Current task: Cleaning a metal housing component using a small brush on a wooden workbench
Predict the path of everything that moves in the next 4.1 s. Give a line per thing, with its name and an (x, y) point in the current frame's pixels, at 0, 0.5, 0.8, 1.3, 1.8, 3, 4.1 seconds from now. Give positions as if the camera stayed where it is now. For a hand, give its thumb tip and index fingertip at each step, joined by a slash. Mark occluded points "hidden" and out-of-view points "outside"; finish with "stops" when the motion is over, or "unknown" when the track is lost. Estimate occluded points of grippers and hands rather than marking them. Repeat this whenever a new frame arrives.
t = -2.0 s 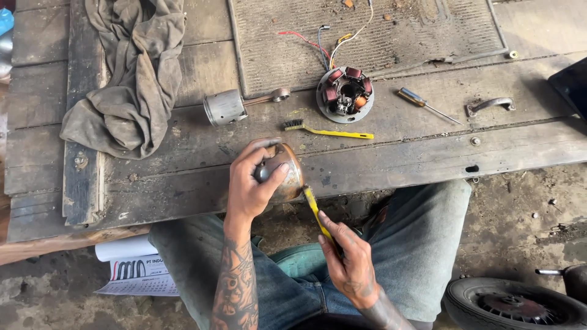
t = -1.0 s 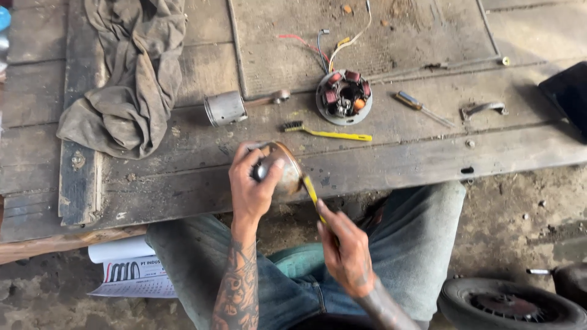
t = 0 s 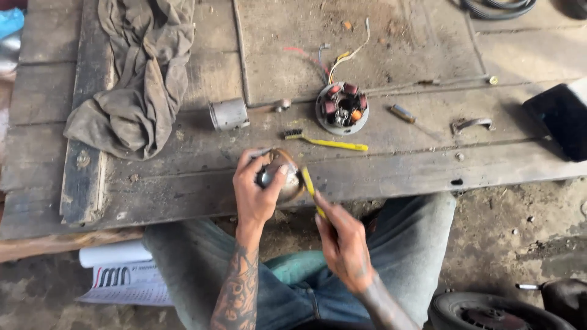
yellow-handled wire brush: (315, 197) (317, 204) (315, 200) (315, 186) (306, 175) (314, 195) (315, 204)
right hand: (318, 218)/(312, 194) (321, 223)/(316, 199) (320, 219)/(314, 193) (322, 218)/(315, 194) (317, 207)/(307, 179) (322, 218)/(314, 193) (324, 221)/(315, 198)

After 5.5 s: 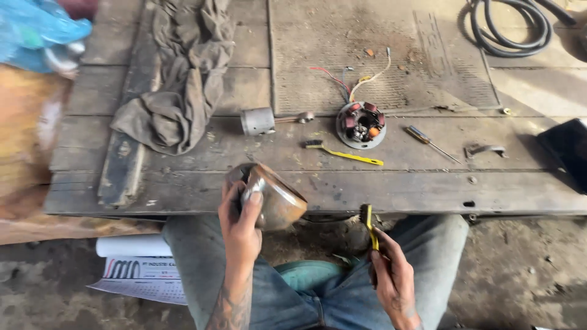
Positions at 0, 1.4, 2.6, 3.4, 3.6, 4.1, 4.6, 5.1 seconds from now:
rusty round metal housing: (271, 196) outside (300, 208) (310, 198) (313, 197) (319, 197) (320, 191) (313, 190)
yellow-handled wire brush: (372, 235) (415, 275) (355, 261) (339, 236) (343, 227) (346, 211) (347, 225) (339, 205)
left hand: (255, 196)/(255, 186) outside (287, 241)/(298, 225) (315, 196)/(313, 190) (320, 195)/(318, 195) (321, 193)/(320, 194) (325, 188)/(321, 193) (316, 183)/(312, 196)
right hand: (373, 254)/(374, 230) (418, 286)/(416, 267) (358, 279)/(350, 253) (340, 257)/(339, 229) (342, 248)/(342, 219) (345, 233)/(345, 208) (346, 243)/(347, 215) (340, 228)/(337, 201)

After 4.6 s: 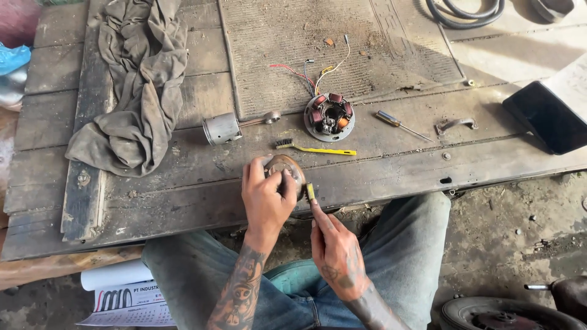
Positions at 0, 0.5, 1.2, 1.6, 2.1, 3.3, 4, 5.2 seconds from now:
rusty round metal housing: (284, 177) (277, 177) (269, 177) (263, 183) (277, 179) (283, 178) (285, 177) (289, 182)
yellow-handled wire brush: (315, 205) (305, 187) (239, 197) (300, 225) (317, 218) (310, 188) (318, 201) (316, 185)
left hand: (289, 173)/(286, 178) (278, 169)/(277, 183) (271, 169)/(271, 164) (268, 179)/(264, 171) (278, 176)/(268, 159) (282, 175)/(278, 160) (285, 178)/(283, 160) (289, 183)/(289, 164)
right hand: (316, 223)/(312, 196) (309, 209)/(301, 184) (261, 242)/(251, 209) (308, 250)/(309, 224) (321, 240)/(317, 215) (319, 219)/(314, 194) (327, 229)/(319, 203) (326, 219)/(318, 192)

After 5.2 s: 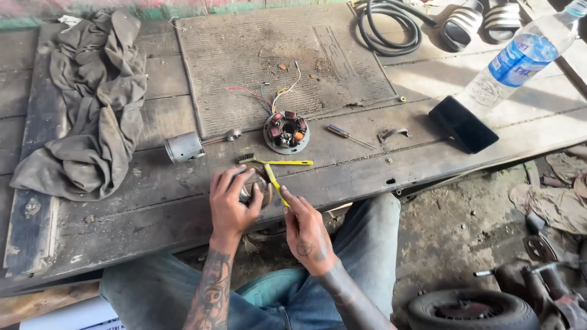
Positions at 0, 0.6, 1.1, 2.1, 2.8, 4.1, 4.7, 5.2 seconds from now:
rusty round metal housing: (253, 189) (242, 194) (243, 196) (249, 203) (247, 201) (243, 198) (246, 203) (246, 198)
yellow-handled wire brush: (278, 188) (279, 211) (287, 208) (284, 186) (289, 174) (280, 184) (282, 187) (289, 175)
left hand: (253, 189)/(252, 172) (241, 196)/(236, 168) (233, 197)/(231, 171) (241, 188)/(253, 183) (243, 186)/(252, 184) (236, 185)/(246, 181) stops
right hand: (289, 218)/(280, 194) (290, 229)/(281, 208) (298, 217)/(286, 204) (260, 200)/(277, 191) (264, 190)/(282, 181) (251, 202)/(274, 195) (258, 196)/(276, 192) (258, 200)/(274, 196)

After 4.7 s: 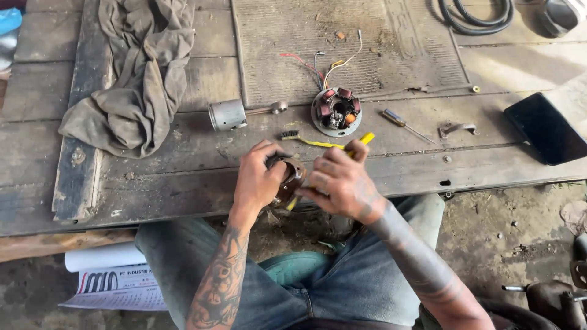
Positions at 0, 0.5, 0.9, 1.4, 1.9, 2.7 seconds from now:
rusty round metal housing: (286, 182) (288, 177) (290, 175) (293, 182) (298, 174) (297, 175)
yellow-handled wire brush: (328, 172) (339, 161) (336, 162) (346, 162) (335, 176) (342, 163)
left hand: (280, 161)/(290, 157) (281, 160)/(289, 158) (284, 160)/(292, 159) (286, 161)/(293, 159) (292, 159)/(297, 159) (293, 157)/(299, 159)
right hand: (302, 178)/(322, 177) (301, 183)/(319, 181) (301, 184)/(320, 180) (307, 179)/(328, 175) (306, 187)/(318, 191) (313, 173)/(326, 171)

